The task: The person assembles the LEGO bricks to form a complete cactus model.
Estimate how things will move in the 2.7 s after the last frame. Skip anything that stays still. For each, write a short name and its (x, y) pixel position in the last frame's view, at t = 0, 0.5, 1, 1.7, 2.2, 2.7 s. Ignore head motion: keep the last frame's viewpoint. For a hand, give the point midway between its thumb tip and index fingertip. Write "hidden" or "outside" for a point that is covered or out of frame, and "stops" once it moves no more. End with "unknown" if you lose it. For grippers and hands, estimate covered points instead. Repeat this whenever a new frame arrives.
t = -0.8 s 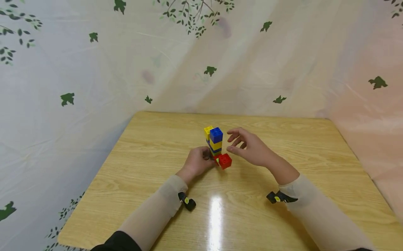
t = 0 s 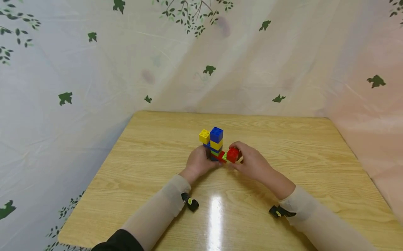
multicolored LEGO cactus model: (216, 149) (218, 150) (219, 150) (219, 150) (220, 153) (220, 160)
left hand: (219, 157) (214, 154) (211, 147) (209, 143) (211, 145) (211, 153)

